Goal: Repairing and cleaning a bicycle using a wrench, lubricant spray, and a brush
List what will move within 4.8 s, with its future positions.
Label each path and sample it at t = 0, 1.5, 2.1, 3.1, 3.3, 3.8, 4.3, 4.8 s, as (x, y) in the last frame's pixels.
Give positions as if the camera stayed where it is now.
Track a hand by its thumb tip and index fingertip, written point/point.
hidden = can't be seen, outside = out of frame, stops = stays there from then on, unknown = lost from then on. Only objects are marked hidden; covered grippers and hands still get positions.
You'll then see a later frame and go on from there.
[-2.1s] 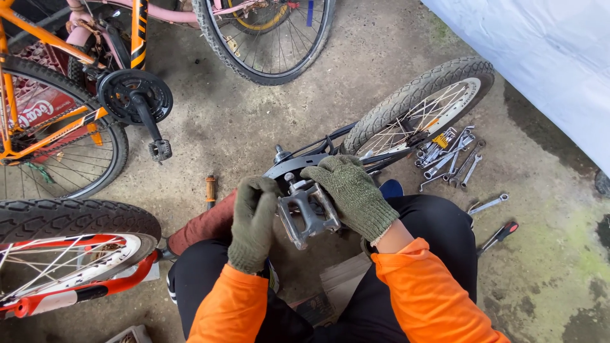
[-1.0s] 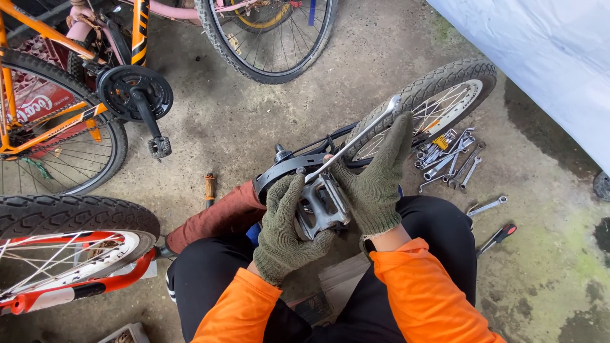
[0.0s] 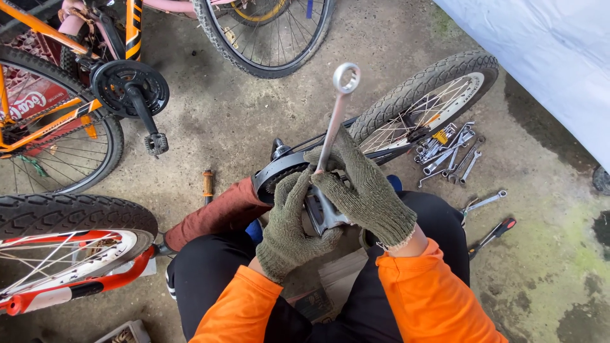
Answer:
long silver combination wrench: (334, 129) (261, 181) (257, 196) (288, 196) (295, 195) (305, 190) hidden hidden
grey pedal with orange reflector: (324, 210) hidden hidden (325, 195) (327, 193) (325, 210) (326, 209) (309, 208)
left hand: (342, 243)/(314, 171) (330, 239)/(319, 178) (298, 233)/(311, 186) (284, 186)/(304, 184) (294, 183)/(311, 185) (305, 186)/(322, 180) (300, 184)/(306, 187) (305, 183)/(309, 183)
right hand: (317, 178)/(322, 130) (294, 189)/(285, 170) (283, 197)/(280, 180) (307, 203)/(314, 137) (320, 203)/(319, 146) (313, 194)/(314, 151) (325, 192)/(323, 150) (324, 182)/(314, 163)

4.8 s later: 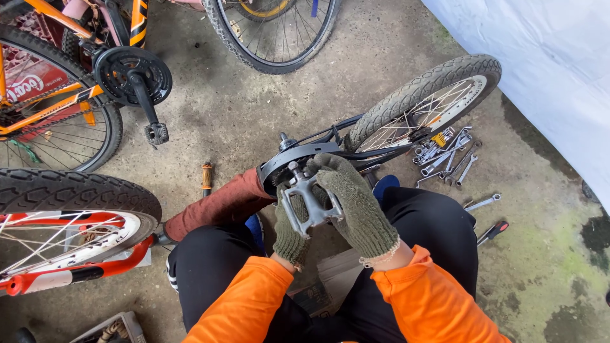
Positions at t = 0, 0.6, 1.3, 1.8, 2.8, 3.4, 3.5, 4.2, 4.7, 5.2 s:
long silver combination wrench: hidden hidden hidden (349, 155) (334, 163) (363, 136) (359, 138) (281, 161) (262, 173) (262, 175)
grey pedal with orange reflector: (311, 204) (308, 204) (307, 205) (308, 204) (317, 203) (322, 203) (327, 203) (326, 212) (322, 216) (322, 208)
dark bicycle crank with chainring: (295, 170) (294, 170) (294, 169) (295, 170) (293, 171) (291, 173) (292, 174) (292, 181) (290, 184) (291, 171)
left hand: (305, 180)/(308, 181) (302, 187)/(311, 183) (291, 190)/(298, 179) (300, 198)/(309, 182) (303, 192)/(312, 180) (316, 200)/(323, 189) (322, 201)/(329, 184) (311, 188)/(301, 169) (273, 173)/(240, 153) (226, 162)/(213, 155)
right hand: (326, 178)/(316, 160) (322, 177)/(314, 166) (311, 182)/(313, 162) (314, 170)/(317, 155) (339, 159)/(323, 165) (333, 157)/(333, 141) (327, 163)/(325, 140) (309, 189)/(306, 164) (298, 184)/(293, 163) (306, 173)/(297, 166)

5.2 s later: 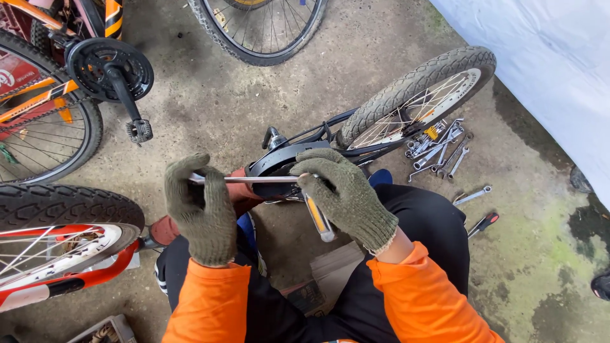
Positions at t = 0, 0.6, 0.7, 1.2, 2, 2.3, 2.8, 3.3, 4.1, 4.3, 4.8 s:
long silver combination wrench: (254, 179) (290, 189) (294, 190) (311, 192) hidden hidden hidden hidden hidden hidden hidden
grey pedal with orange reflector: (317, 213) (337, 192) (336, 192) (326, 198) (301, 206) (297, 209) (296, 214) (293, 219) (306, 213) stops
dark bicycle crank with chainring: (284, 174) (288, 175) (288, 175) (288, 175) (284, 176) (282, 176) (291, 172) (289, 175) (297, 173) stops
left hand: (215, 166)/(200, 159) (279, 206)/(271, 211) (286, 208)/(280, 208) (309, 200)/(318, 203) (288, 208)/(299, 207) (287, 190)/(300, 189) (275, 187)/(290, 180) (292, 208)/(292, 174) (293, 197)/(294, 171) (293, 197)/(287, 176) (297, 205)/(291, 183)
right hand: (300, 176)/(291, 169) (330, 155)/(316, 157) (335, 153)/(319, 159) (331, 157)/(323, 154) (298, 186)/(292, 165) (297, 185)/(291, 164) (295, 190)/(292, 156) (288, 190)/(286, 160) (319, 189)/(300, 155) (321, 187)/(304, 155) (320, 189)/(302, 164)

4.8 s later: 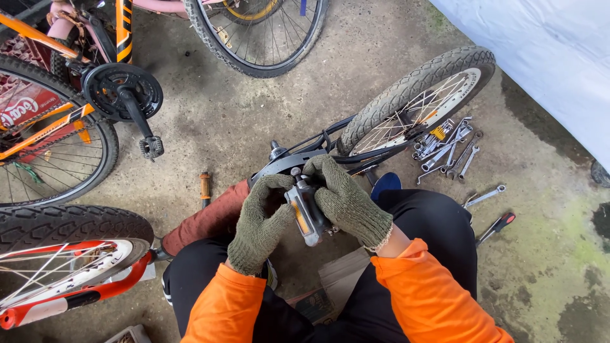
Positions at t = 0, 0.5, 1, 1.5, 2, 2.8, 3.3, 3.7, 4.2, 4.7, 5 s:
long silver combination wrench: hidden hidden hidden (357, 179) (358, 175) (344, 176) (337, 177) (345, 158) (346, 144) (350, 130) (335, 147)
grey pedal with orange reflector: (306, 213) (308, 211) (310, 207) (303, 214) (300, 217) (314, 215) (314, 210) (311, 208) (316, 209) (322, 207) (327, 213)
dark bicycle crank with chainring: (295, 175) (296, 175) (296, 174) (293, 176) (292, 178) (294, 179) (292, 177) (290, 177) (293, 176) (288, 179) (282, 182)
left hand: (297, 208)/(290, 186) (296, 206)/(294, 187) (295, 201)/(295, 184) (297, 208)/(286, 183) (298, 205)/(291, 177) (301, 207)/(293, 177) (296, 205)/(287, 176) (293, 205)/(286, 174) (297, 202)/(290, 169) (311, 205)/(303, 173) (318, 205)/(308, 172)
right hand: (319, 191)/(300, 168) (316, 189)/(301, 169) (317, 189)/(304, 177) (318, 191)/(304, 166) (315, 194)/(299, 156) (310, 200)/(304, 159) (349, 185)/(330, 166) (350, 150)/(359, 138) (349, 143)/(357, 118) (323, 169)/(319, 153) (319, 183)/(317, 172)

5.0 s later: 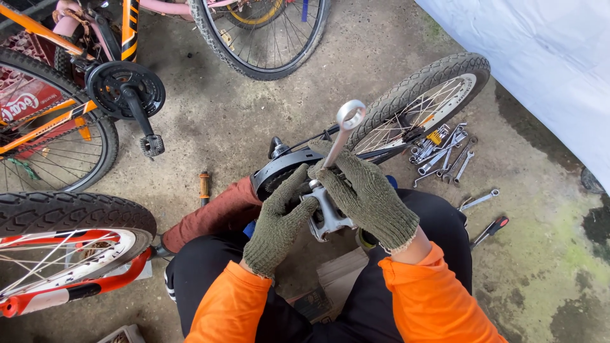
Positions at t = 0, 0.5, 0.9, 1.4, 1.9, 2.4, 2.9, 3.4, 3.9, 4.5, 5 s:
long silver combination wrench: (337, 145) (288, 177) (262, 209) (260, 211) (264, 208) (290, 181) (347, 159) (367, 149) (369, 145) (380, 142) (373, 140)
grey pedal with orange reflector: (328, 210) (329, 225) hidden hidden hidden hidden (309, 199) (317, 201) (314, 204) (318, 212) (307, 202)
dark bicycle crank with chainring: (285, 179) (282, 189) (284, 186) (285, 183) (288, 180) (291, 177) (295, 173) (301, 170) stops
left hand: (319, 202)/(310, 170) (322, 207)/(322, 191) (322, 203)/(320, 187) (317, 202)/(311, 177) (315, 201)/(305, 168) (309, 202)/(292, 166) (301, 194)/(276, 159) (301, 197)/(278, 158) (300, 196)/(279, 160) (308, 209)/(298, 169) (298, 199)/(287, 164)
right hand: (321, 179)/(319, 170) (308, 199)/(302, 171) (298, 203)/(286, 188) (288, 207)/(280, 183) (292, 207)/(283, 191) (299, 189)/(297, 175) (320, 172)/(320, 160) (344, 154)/(341, 145) (352, 153)/(350, 140) (372, 141)/(367, 138) (357, 143)/(347, 143)

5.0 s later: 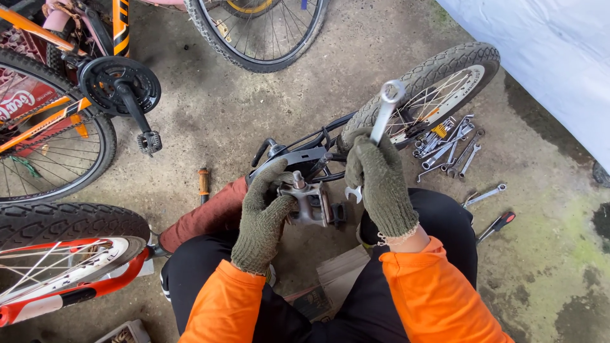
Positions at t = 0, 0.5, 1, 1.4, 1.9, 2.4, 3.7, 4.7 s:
long silver combination wrench: (376, 136) (337, 163) (318, 178) (324, 173) (344, 162) (354, 168) (358, 173) (363, 170)
grey pedal with orange reflector: (306, 202) (301, 192) (289, 185) (296, 187) (313, 197) (316, 211) (311, 241) (311, 241)
left hand: (296, 199)/(286, 162) (293, 199)/(279, 178) (281, 190)/(269, 166) (307, 197)/(297, 171) (319, 199)/(318, 176) (316, 221)/(325, 206) (309, 228)/(314, 209) (343, 205)/(342, 176)
right hand: (358, 140)/(348, 140) (317, 161)/(317, 177) (302, 190)/(306, 172) (313, 179)/(312, 170) (327, 162)/(324, 161) (338, 163)/(334, 153) (332, 156)/(332, 149) (362, 145)/(368, 147)

